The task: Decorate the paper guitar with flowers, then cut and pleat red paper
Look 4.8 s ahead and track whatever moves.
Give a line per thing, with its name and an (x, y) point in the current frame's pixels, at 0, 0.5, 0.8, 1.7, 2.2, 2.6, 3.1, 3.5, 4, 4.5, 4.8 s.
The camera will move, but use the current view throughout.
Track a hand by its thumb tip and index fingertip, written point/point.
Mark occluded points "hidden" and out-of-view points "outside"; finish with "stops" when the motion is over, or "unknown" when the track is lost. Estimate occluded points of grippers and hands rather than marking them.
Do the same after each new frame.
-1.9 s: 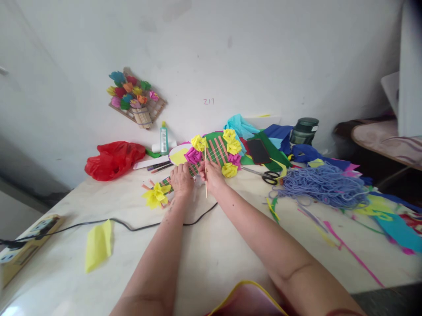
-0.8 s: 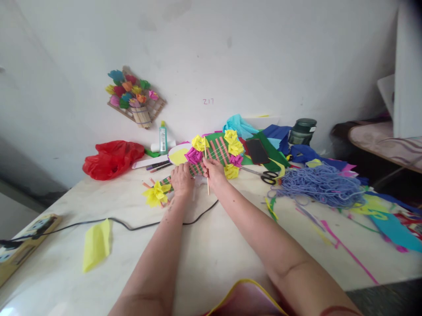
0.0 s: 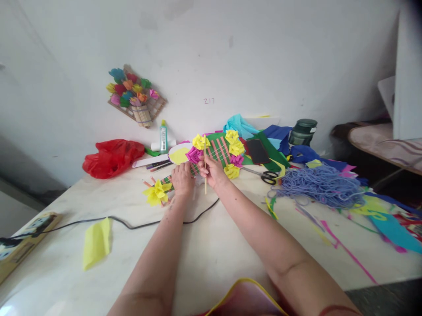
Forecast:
thin wooden stick: (205, 170) (196, 174) (192, 176) (204, 175) (206, 174) (207, 173) (208, 173) (210, 171) (210, 168) stops
right hand: (204, 153)/(201, 158) (195, 160)/(195, 164) (193, 164)/(192, 168) (201, 164)/(203, 169) (201, 164)/(204, 169) (203, 164)/(205, 168) (203, 163)/(206, 167) (206, 162)/(206, 167) (207, 160)/(208, 163) stops

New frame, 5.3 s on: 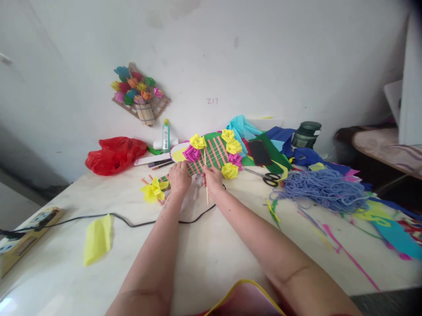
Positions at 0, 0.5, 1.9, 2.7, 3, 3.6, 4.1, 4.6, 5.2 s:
thin wooden stick: (206, 176) (210, 163) (223, 152) (220, 155) (219, 154) (218, 154) (217, 154) stops
right hand: (203, 166)/(204, 171) (207, 156)/(206, 165) (221, 151)/(222, 154) (217, 151)/(217, 153) (217, 150)/(216, 153) (215, 151)/(215, 155) stops

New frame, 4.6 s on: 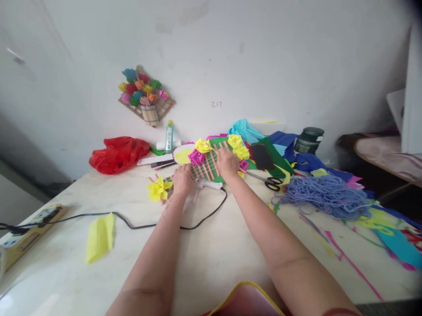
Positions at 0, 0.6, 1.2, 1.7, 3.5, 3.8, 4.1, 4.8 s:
thin wooden stick: (218, 155) (217, 157) (215, 157) (215, 158) hidden (185, 176) (186, 176) (183, 172)

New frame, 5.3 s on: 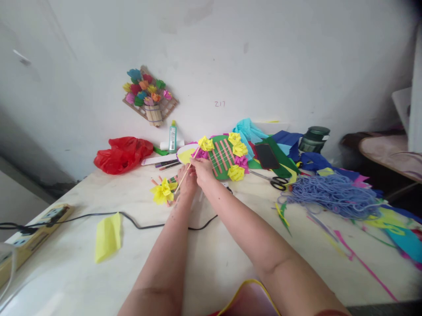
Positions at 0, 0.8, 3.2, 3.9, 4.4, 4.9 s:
green paper guitar with flowers: (211, 162) (212, 163) hidden hidden (201, 161) (186, 151)
thin wooden stick: (187, 169) (188, 169) hidden (172, 181) (212, 165) (227, 158)

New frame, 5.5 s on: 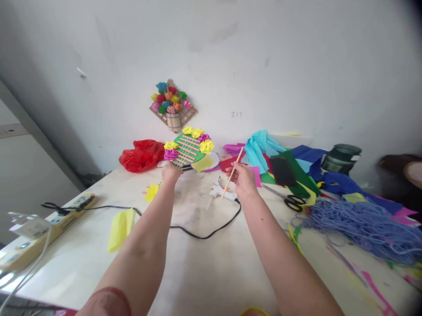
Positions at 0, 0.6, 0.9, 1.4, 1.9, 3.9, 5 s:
green paper guitar with flowers: (182, 155) (186, 160) (186, 161) (187, 161) hidden (184, 163) (182, 167)
thin wooden stick: (232, 173) (231, 177) (226, 181) (225, 182) (226, 181) (218, 186) (208, 195)
right hand: (233, 162)/(233, 164) (231, 166)/(230, 168) (225, 168)/(226, 171) (224, 169)/(224, 173) (225, 169)/(225, 171) (216, 175)/(217, 178) (203, 186)/(205, 190)

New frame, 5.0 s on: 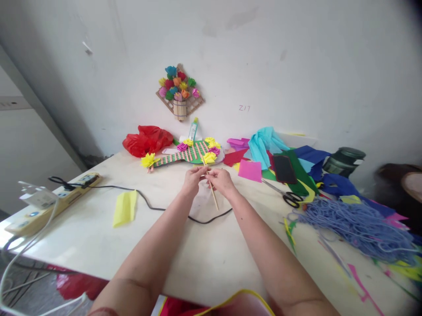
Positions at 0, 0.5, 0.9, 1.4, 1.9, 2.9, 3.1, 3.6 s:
thin wooden stick: (210, 183) (209, 190) (210, 190) (213, 189) (212, 193) (215, 185) (216, 184) (211, 193)
left hand: (208, 167)/(208, 170) (216, 175)/(215, 179) (219, 176)/(219, 180) (223, 176)/(221, 180) (228, 175)/(225, 183) (222, 178)/(220, 183) (222, 177)/(220, 183) (223, 174)/(226, 180)
right hand: (206, 175)/(208, 179) (214, 169)/(216, 173) (219, 164)/(223, 171) (223, 161)/(225, 169) (230, 163)/(228, 168) (227, 166)/(227, 169) (226, 165)/(226, 170) (223, 165)/(226, 169)

